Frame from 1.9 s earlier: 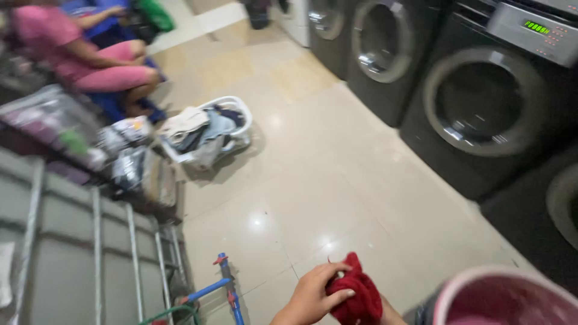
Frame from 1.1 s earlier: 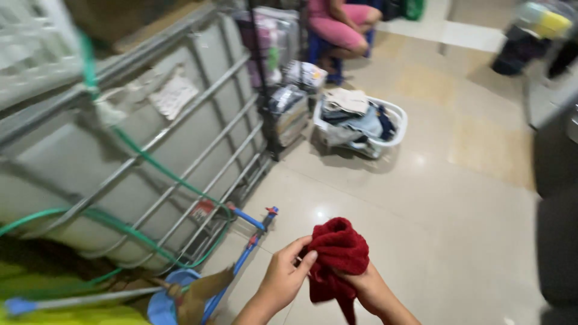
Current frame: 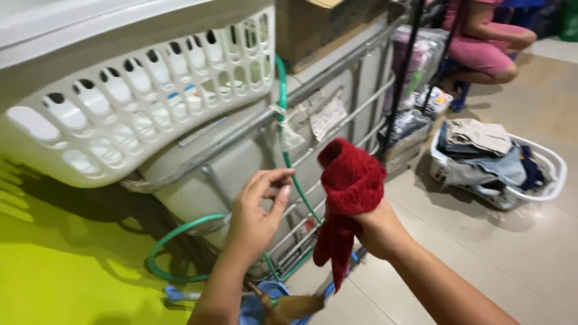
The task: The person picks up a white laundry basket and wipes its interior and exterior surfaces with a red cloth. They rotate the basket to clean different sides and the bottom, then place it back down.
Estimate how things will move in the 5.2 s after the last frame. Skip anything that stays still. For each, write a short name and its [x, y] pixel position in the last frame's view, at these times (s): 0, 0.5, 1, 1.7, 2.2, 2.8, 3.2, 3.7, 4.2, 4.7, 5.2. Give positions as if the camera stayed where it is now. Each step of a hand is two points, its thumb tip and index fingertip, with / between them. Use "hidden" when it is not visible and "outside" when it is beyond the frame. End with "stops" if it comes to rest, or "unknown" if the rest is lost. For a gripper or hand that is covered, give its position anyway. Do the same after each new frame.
red cloth: [349, 191] [310, 96] [250, 34] [238, 57] [247, 61] [255, 69] [268, 131] [284, 211] outside outside outside
white laundry basket: [140, 77] [140, 77] [140, 77] [102, 98] [108, 99] [136, 80] [146, 90] [160, 105] [237, 155] [326, 129] [362, 78]
left hand: [286, 187]/[293, 172] [205, 137]/[202, 119] [197, 63]/[200, 54] [198, 61]/[181, 67] [209, 72]/[195, 74] [214, 95]/[206, 110] [216, 114]/[215, 130] [249, 180]/[239, 185] [304, 226]/[294, 209] [333, 238]/[326, 225] [327, 248]/[323, 241]
right hand: [339, 201]/[343, 186] [300, 132]/[298, 99] [256, 43]/[251, 9] [236, 46]/[228, 17] [244, 53]/[251, 27] [257, 58]/[256, 7] unknown

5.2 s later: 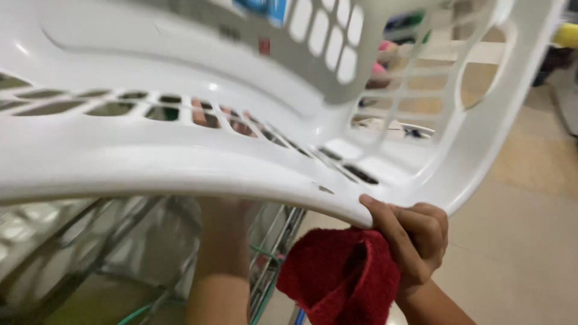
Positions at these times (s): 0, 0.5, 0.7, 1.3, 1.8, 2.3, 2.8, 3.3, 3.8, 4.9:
red cloth: [341, 275] [396, 315] outside outside outside outside outside outside outside outside
white laundry basket: [235, 81] [312, 143] [350, 161] [419, 239] [426, 249] [458, 290] outside outside outside outside
left hand: [251, 256]/[246, 250] [311, 257]/[305, 254] [334, 257]/[327, 254] [377, 292]/[366, 275] [378, 265]/[390, 268] [387, 294]/[385, 292] outside outside outside outside
right hand: [375, 212]/[371, 200] [426, 268]/[413, 265] [453, 296]/[442, 286] outside outside outside outside outside outside outside

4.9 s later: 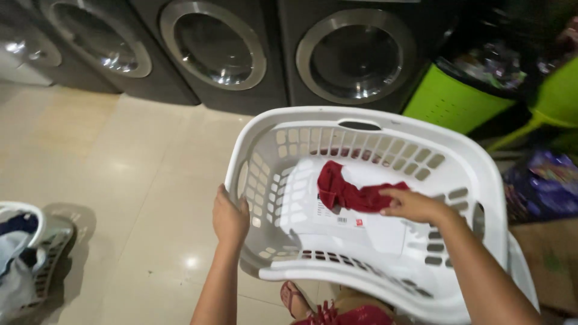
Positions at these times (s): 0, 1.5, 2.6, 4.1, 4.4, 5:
red cloth: [356, 192] [382, 220] [356, 194] [314, 230] [306, 230] [397, 256]
white laundry basket: [361, 206] [358, 201] [363, 198] [359, 206] [364, 204] [373, 209]
left hand: [241, 201]/[221, 187] [238, 209]/[225, 199] [235, 215]/[221, 205] [244, 212]/[232, 206] [238, 211]/[222, 201] [239, 210]/[223, 201]
right hand: [382, 214]/[381, 194] [366, 247]/[361, 218] [341, 198]/[344, 182] [313, 249]/[297, 246] [301, 246]/[292, 244] [422, 280]/[412, 272]

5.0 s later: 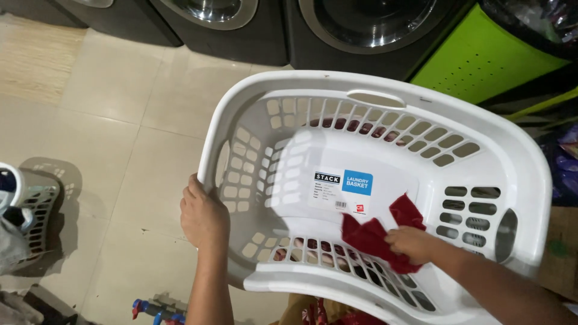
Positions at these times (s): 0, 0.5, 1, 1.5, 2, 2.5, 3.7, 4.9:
red cloth: [387, 235] [374, 197] [234, 229] [258, 210] [212, 209] [246, 125] [240, 163] [250, 186]
white laundry basket: [370, 197] [375, 201] [353, 187] [338, 197] [332, 191] [337, 181] [326, 164] [333, 171]
left hand: [213, 191]/[193, 180] [211, 189]/[199, 178] [203, 195]/[212, 190] [201, 196]/[210, 189] [190, 197]/[212, 192] [224, 204]/[222, 198] [210, 191]/[215, 187] [208, 192]/[216, 191]
right hand: [409, 260]/[400, 253] [377, 202]/[373, 191] [226, 251]/[227, 248] [232, 218]/[237, 220] [200, 236]/[198, 224] [226, 127]/[236, 119] [232, 172]/[233, 158] [244, 186]/[239, 197]

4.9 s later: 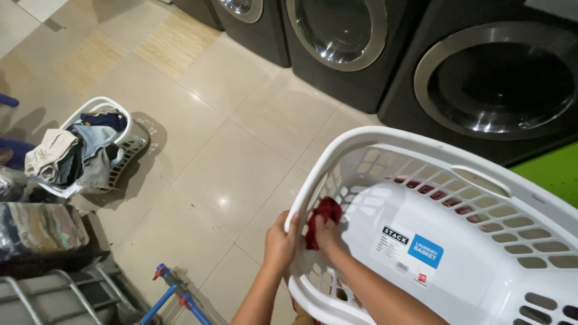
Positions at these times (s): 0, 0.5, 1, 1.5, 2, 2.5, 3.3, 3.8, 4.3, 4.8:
red cloth: [323, 219] [307, 264] [346, 254] [328, 221] [348, 143] [351, 188] [387, 152] [381, 192] [367, 182] [369, 149]
white laundry basket: [429, 248] [445, 267] [448, 262] [426, 271] [436, 270] [435, 249] [437, 251] [438, 246] [436, 252] [435, 260]
left hand: [296, 214]/[299, 214] [281, 217]/[284, 235] [285, 210]/[291, 225] [291, 188]/[298, 182] [324, 160]/[324, 146] [322, 177]/[322, 147] [325, 176]/[325, 146] stops
right hand: [318, 217]/[309, 225] [302, 273]/[309, 277] [344, 249]/[352, 259] [323, 213]/[333, 216] [341, 149]/[357, 144] [344, 183]/[355, 182] [385, 149]/[400, 148] [359, 191]/[367, 191] [381, 175]/[382, 171] [345, 156]/[353, 145]

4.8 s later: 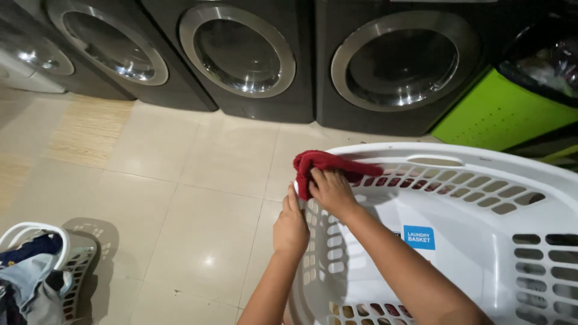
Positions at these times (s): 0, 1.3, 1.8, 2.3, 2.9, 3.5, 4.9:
red cloth: [327, 169] [322, 161] [406, 148] [546, 170] outside outside [445, 178]
white laundry basket: [429, 246] [432, 248] [435, 254] [442, 256] [424, 259] [428, 265] [457, 242]
left hand: [301, 214]/[289, 186] [295, 215]/[282, 189] [292, 217]/[279, 192] [292, 215]/[280, 192] [290, 205]/[277, 181] [302, 208]/[285, 182] [295, 244]/[286, 223]
right hand: [309, 183]/[312, 171] [308, 178]/[299, 163] [391, 159]/[391, 142] [522, 170]/[535, 166] outside outside/[564, 296] [444, 189]/[446, 180]

